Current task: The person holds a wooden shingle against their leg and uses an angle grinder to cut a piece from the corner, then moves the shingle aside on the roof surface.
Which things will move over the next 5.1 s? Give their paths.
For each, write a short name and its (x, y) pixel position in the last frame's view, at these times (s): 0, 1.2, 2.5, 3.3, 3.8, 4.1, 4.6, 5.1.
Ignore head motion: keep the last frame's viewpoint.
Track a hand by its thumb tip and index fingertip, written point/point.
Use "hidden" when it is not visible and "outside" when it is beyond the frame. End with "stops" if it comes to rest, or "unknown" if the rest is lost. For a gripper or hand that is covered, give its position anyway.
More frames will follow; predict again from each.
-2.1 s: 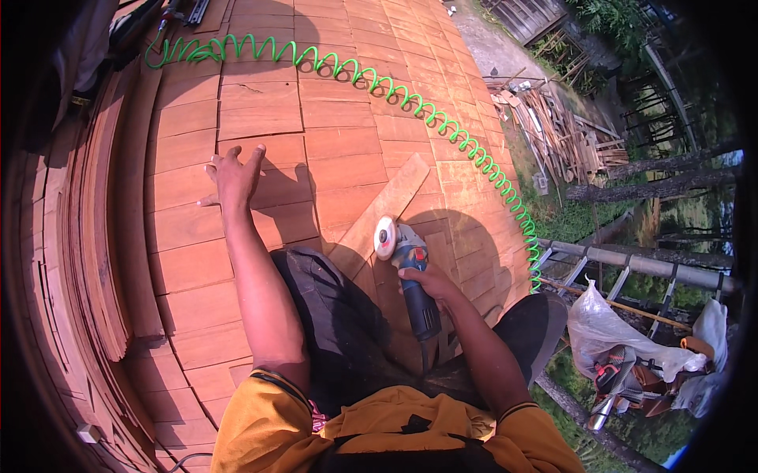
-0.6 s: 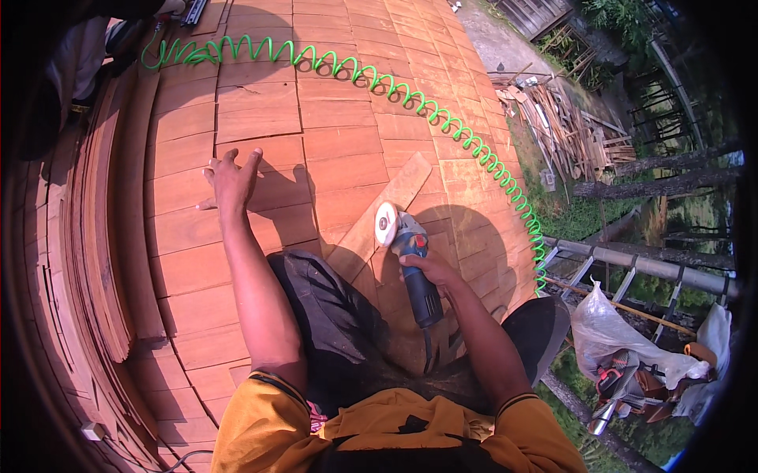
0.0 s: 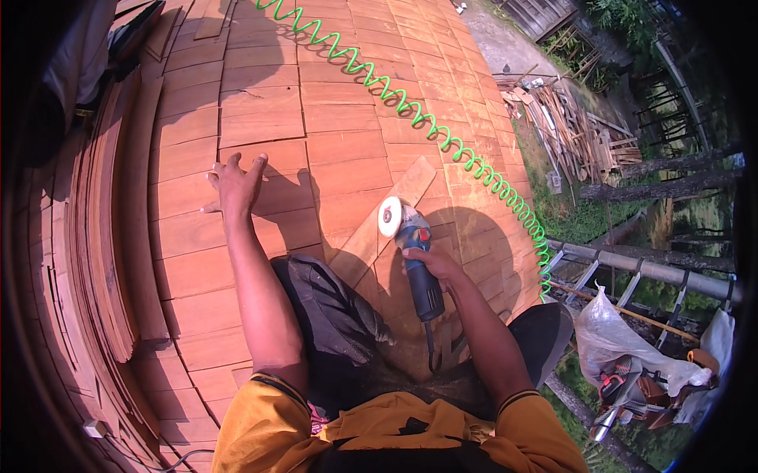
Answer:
blue angle grinder: (415, 248) (428, 247) (580, 306) (591, 328) (587, 325) (582, 316) (588, 328) (586, 328)
wooden shingle with angled end: (410, 187) (410, 187) (386, 254) (413, 256) (194, 86) (132, 83) (117, 70) hidden
left hand: (265, 158)/(236, 158) (262, 158)/(235, 155) (393, 246)/(367, 222) (407, 241)/(399, 237) (204, 107)/(196, 70) (127, 94)/(123, 68) (96, 93)/(102, 67) (138, 102)/(134, 83)
right hand: (405, 251)/(405, 255) (430, 237)/(420, 247) (599, 304)/(572, 290) (609, 324)/(586, 314) (605, 324)/(583, 311) (601, 317)/(577, 302) (600, 324)/(586, 304) (603, 326)/(589, 309)

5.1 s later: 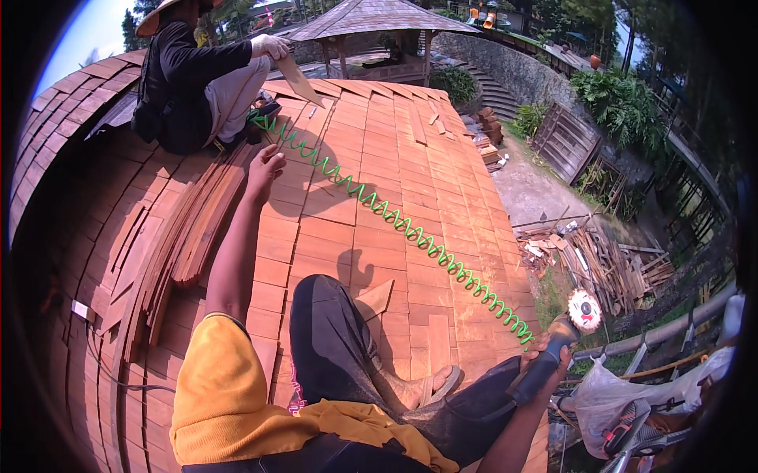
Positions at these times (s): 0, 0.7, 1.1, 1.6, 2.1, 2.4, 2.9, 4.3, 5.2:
wooden shingle offcut: (374, 299) (374, 299) (298, 235) (145, 237) (150, 229) (153, 225) (158, 219) stops
left hand: (281, 158)/(278, 149) (349, 346)/(356, 328) (278, 298)/(276, 273) (180, 234)/(179, 211) (404, 323)/(411, 308) (401, 333)/(408, 318) stops

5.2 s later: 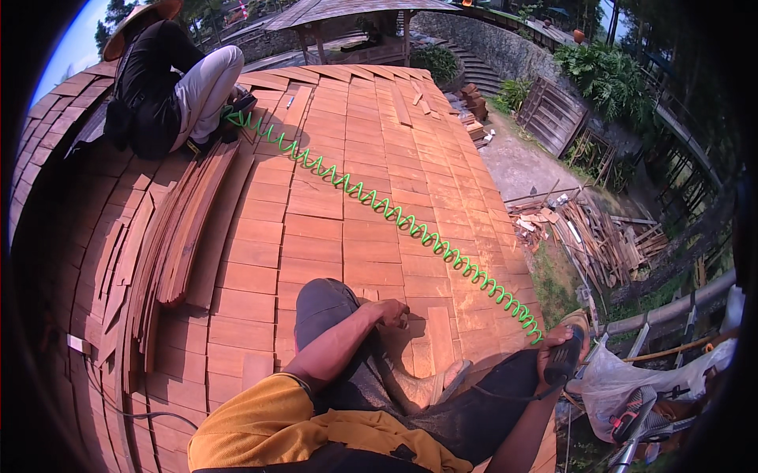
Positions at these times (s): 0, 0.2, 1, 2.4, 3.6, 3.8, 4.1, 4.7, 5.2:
left hand: (405, 328)/(407, 311) (404, 327)/(407, 312) (409, 328)/(408, 312) outside (393, 304)/(387, 282) (381, 304)/(372, 287) (385, 303)/(377, 292) (390, 301)/(382, 289) (390, 299)/(382, 287)

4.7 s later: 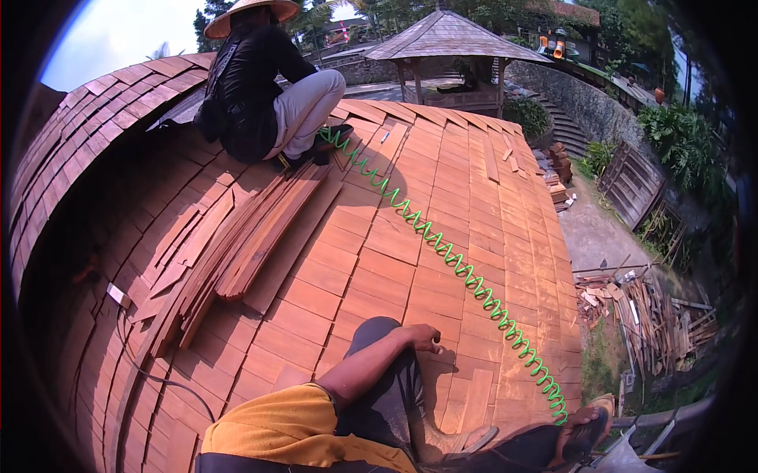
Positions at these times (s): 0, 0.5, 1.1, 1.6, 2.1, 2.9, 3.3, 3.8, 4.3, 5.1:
blue angle grinder: (589, 428) (591, 429) (592, 430) (591, 430) (589, 433) (593, 435) (597, 430) (595, 436) (594, 433) (593, 452)
left hand: (440, 354)/(436, 341) (442, 352)/(437, 338) (441, 352)/(436, 339) (441, 351)/(436, 337) (442, 353)/(437, 339) (442, 352)/(438, 338) (445, 337)/(441, 328) (437, 352)/(436, 339) (442, 344)/(439, 334) (449, 454)/(435, 437)
right hand: (609, 420)/(598, 408) (611, 419)/(605, 413) (614, 420)/(604, 411) (615, 419)/(603, 412) (615, 419)/(604, 411) (616, 423)/(607, 410) (616, 420)/(608, 409) (615, 426)/(611, 410) (615, 425)/(610, 411) (618, 442)/(610, 426)

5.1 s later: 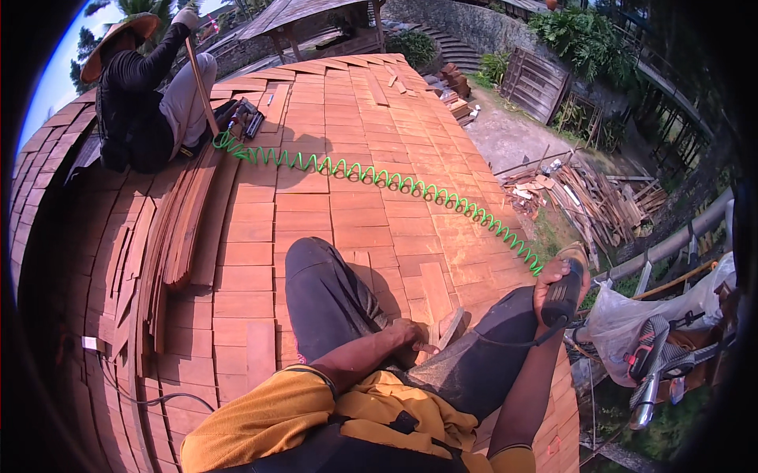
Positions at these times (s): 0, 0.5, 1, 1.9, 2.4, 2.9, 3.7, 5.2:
blue angle grinder: (565, 287) (567, 303) (568, 300) (554, 304) (543, 288) (514, 293) (421, 238) (459, 286)
left hand: (434, 352)/(415, 343) (394, 369)/(387, 350) (408, 366)/(406, 351) (446, 365)/(449, 375) (455, 350)/(460, 353) (483, 346)/(492, 335) (421, 287)/(423, 277) (447, 322)/(434, 299)
right hand: (586, 270)/(567, 258) (591, 287)/(557, 269) (590, 290)/(562, 274) (584, 291)/(552, 272) (557, 282)/(537, 272) (506, 295)/(508, 288) (517, 386)/(528, 376) (466, 266)/(466, 272)

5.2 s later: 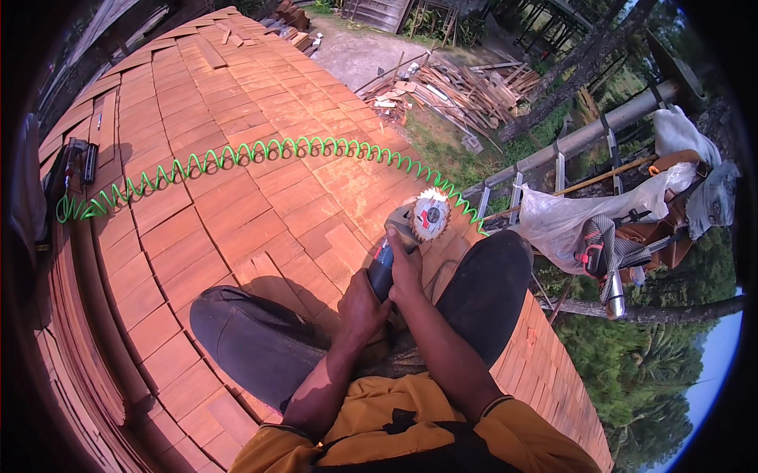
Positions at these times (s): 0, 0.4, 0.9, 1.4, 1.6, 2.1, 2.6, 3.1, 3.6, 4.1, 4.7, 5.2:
blue angle grinder: (390, 254) (382, 253) (372, 241) (384, 258) (404, 260) (401, 266) (393, 260) (396, 264) stops
left hand: (394, 297)/(367, 277) (387, 299)/(362, 276) (383, 293)/(381, 271) (389, 305)/(394, 275) (401, 311)/(406, 281) (403, 314)/(402, 286) (392, 316)/(393, 296) (392, 319)/(393, 300) (392, 317)/(394, 298) (392, 320)/(392, 299) (391, 315)/(392, 299) (393, 311)/(396, 298)
right hand: (390, 230)/(391, 235) (398, 233)/(383, 236) (410, 236)/(386, 226) (395, 241)/(382, 237) (404, 244)/(401, 236) (400, 250)/(399, 245) (385, 255)/(387, 248) stops

